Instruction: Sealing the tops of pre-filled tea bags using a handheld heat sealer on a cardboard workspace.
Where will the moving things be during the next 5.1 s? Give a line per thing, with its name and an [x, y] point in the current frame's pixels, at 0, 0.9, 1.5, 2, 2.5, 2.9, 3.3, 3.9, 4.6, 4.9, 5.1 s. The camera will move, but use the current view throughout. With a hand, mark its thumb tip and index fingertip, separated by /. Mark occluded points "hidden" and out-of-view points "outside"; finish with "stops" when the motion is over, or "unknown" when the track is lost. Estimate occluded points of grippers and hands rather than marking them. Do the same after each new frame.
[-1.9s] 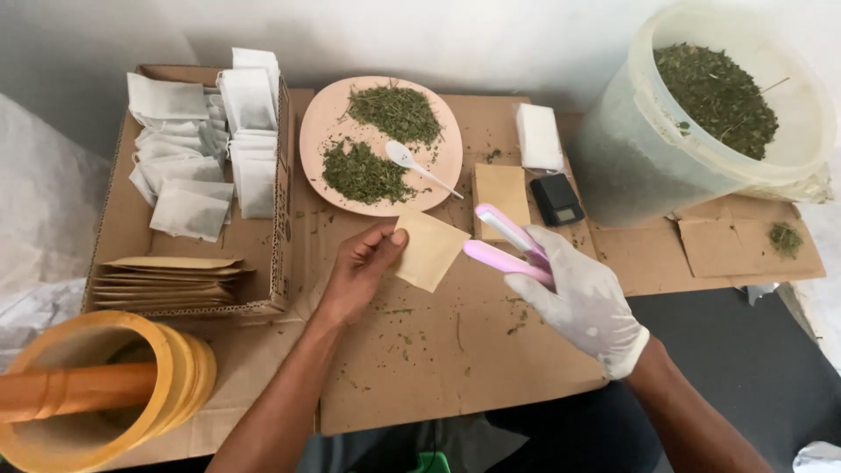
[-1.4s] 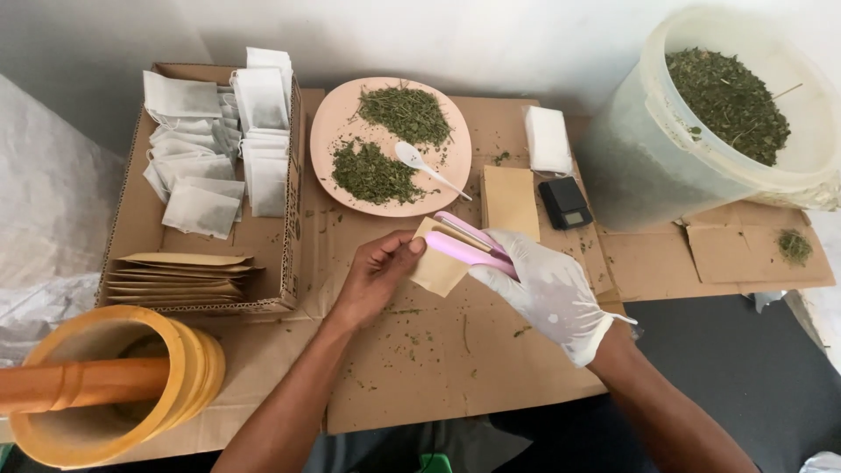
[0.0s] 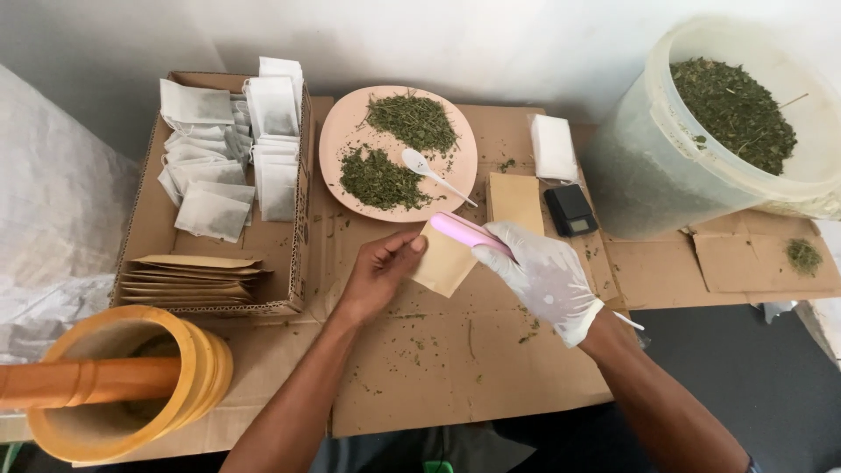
left hand: [424, 235]/[443, 230] [418, 233]/[430, 226] [415, 234]/[426, 226] stops
right hand: [479, 252]/[483, 235] [479, 238]/[485, 221] [477, 237]/[482, 223] [474, 237]/[479, 222] [471, 237]/[474, 227] stops

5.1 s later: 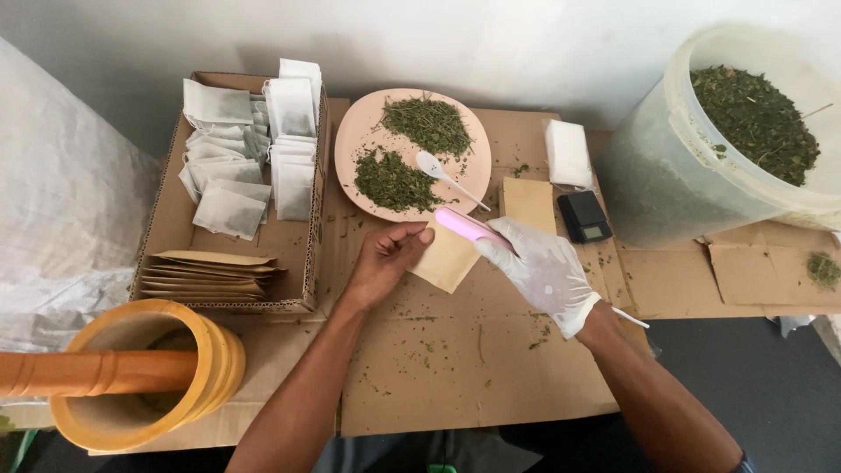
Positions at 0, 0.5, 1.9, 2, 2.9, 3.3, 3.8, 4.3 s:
pink handheld heat sealer: [486, 236] [486, 237] [501, 232] [516, 227] [504, 293] [492, 300] stops
brown paper sachet: [447, 256] [447, 257] [448, 249] [446, 242] [422, 214] [405, 200] [410, 207] hidden
left hand: [424, 231]/[437, 224] [424, 231]/[436, 226] [421, 233]/[432, 227] [421, 226]/[429, 221] [396, 205]/[401, 202] [372, 204]/[380, 198] [375, 211]/[384, 204] [432, 229]/[449, 197]
right hand: [479, 240]/[484, 235] [478, 241]/[483, 234] [487, 239]/[492, 222] [502, 235]/[510, 208] [490, 302]/[498, 260] [408, 215]/[417, 187] [430, 216]/[434, 211] [462, 221]/[461, 210]

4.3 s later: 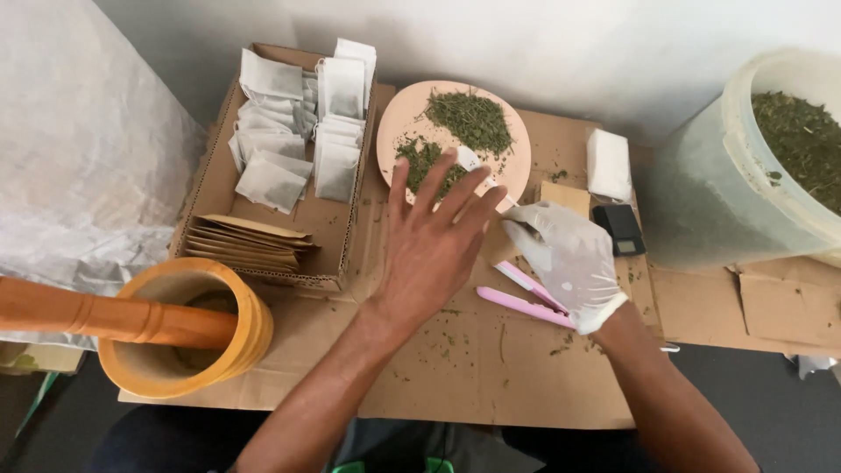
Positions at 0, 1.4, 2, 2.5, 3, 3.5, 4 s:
white filled tea bag: [271, 184] [271, 184] [271, 184] [271, 184] [271, 184] [280, 190] [399, 182]
left hand: [478, 226]/[501, 195] [236, 182]/[252, 198] [232, 219]/[261, 219] [233, 156]/[280, 158] [264, 187]/[250, 168] [248, 163]/[251, 170] [375, 150]/[371, 146]
right hand: [505, 222]/[506, 211] [616, 250]/[598, 232] [605, 261]/[589, 242] [524, 318]/[507, 305] [493, 330]/[474, 316] [502, 318]/[483, 304] [503, 219]/[502, 164]

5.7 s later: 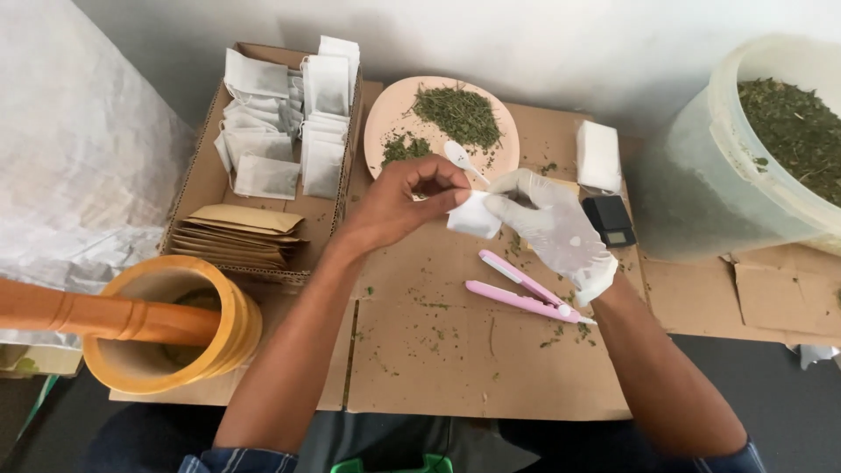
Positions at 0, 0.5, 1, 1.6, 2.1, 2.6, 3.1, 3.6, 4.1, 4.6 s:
pink handheld heat sealer: [520, 290] [520, 290] [520, 290] [521, 288] [552, 242] [510, 237] [506, 239] [503, 237] [498, 232] [496, 231]
white filled tea bag: [476, 214] [490, 210] [480, 242] [449, 223] [461, 232] [472, 249] [472, 252] [469, 247] [466, 242] [463, 241]
left hand: [465, 199]/[468, 187] [445, 229]/[445, 229] [466, 242]/[460, 184] [434, 219]/[437, 161] [450, 236]/[461, 177] [462, 249]/[481, 190] [462, 248]/[479, 189] [460, 247]/[465, 178] [457, 242]/[456, 170] [454, 242]/[451, 170]
right hand: [487, 204]/[487, 196] [509, 192]/[507, 186] [497, 216]/[493, 206] [528, 321]/[544, 279] [543, 266]/[546, 216] [509, 255]/[510, 223] [508, 255]/[506, 228] [502, 252]/[505, 226] [499, 248]/[502, 220] [495, 246]/[497, 220]

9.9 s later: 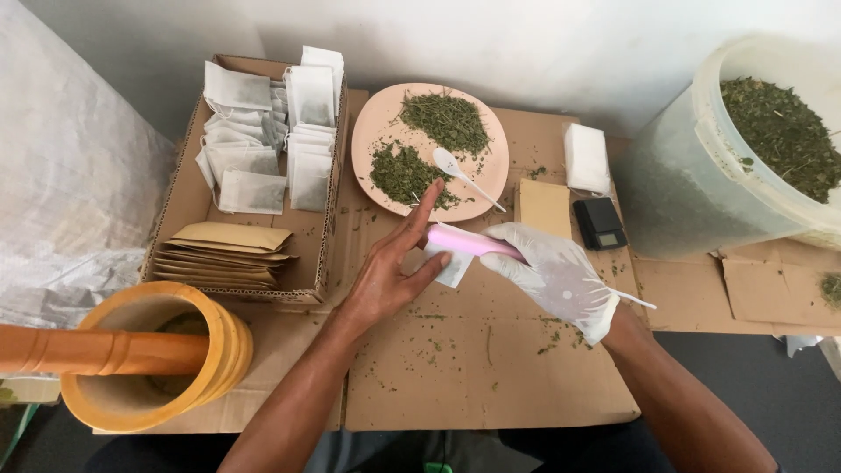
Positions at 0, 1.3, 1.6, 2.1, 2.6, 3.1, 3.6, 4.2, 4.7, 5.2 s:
pink handheld heat sealer: [482, 246] [523, 239] [523, 270] [499, 293] [506, 297] stops
white filled tea bag: [449, 259] [436, 247] [426, 238] [427, 236] [428, 236] [425, 237] [457, 251] [460, 264] [464, 266] [510, 217]
brown paper sachet: [544, 210] [544, 210] [544, 210] [544, 210] [544, 210] [550, 219] [556, 196] [447, 299] [475, 292] [439, 261]
left hand: [446, 260]/[434, 184] [430, 252]/[408, 177] [424, 244]/[395, 169] [422, 240]/[394, 168] [424, 242]/[397, 170] [423, 243]/[396, 170] [449, 258]/[431, 178] [453, 267]/[449, 187] [462, 274]/[465, 193] [432, 250]/[389, 159]
right hand: [483, 259]/[485, 233] [512, 257]/[516, 222] [511, 291]/[516, 252] [494, 320]/[496, 279] [547, 273]/[546, 233] [545, 258]/[543, 243] [569, 193]/[560, 185] [460, 255]/[452, 242] [469, 254]/[471, 240] [518, 207]/[507, 181]

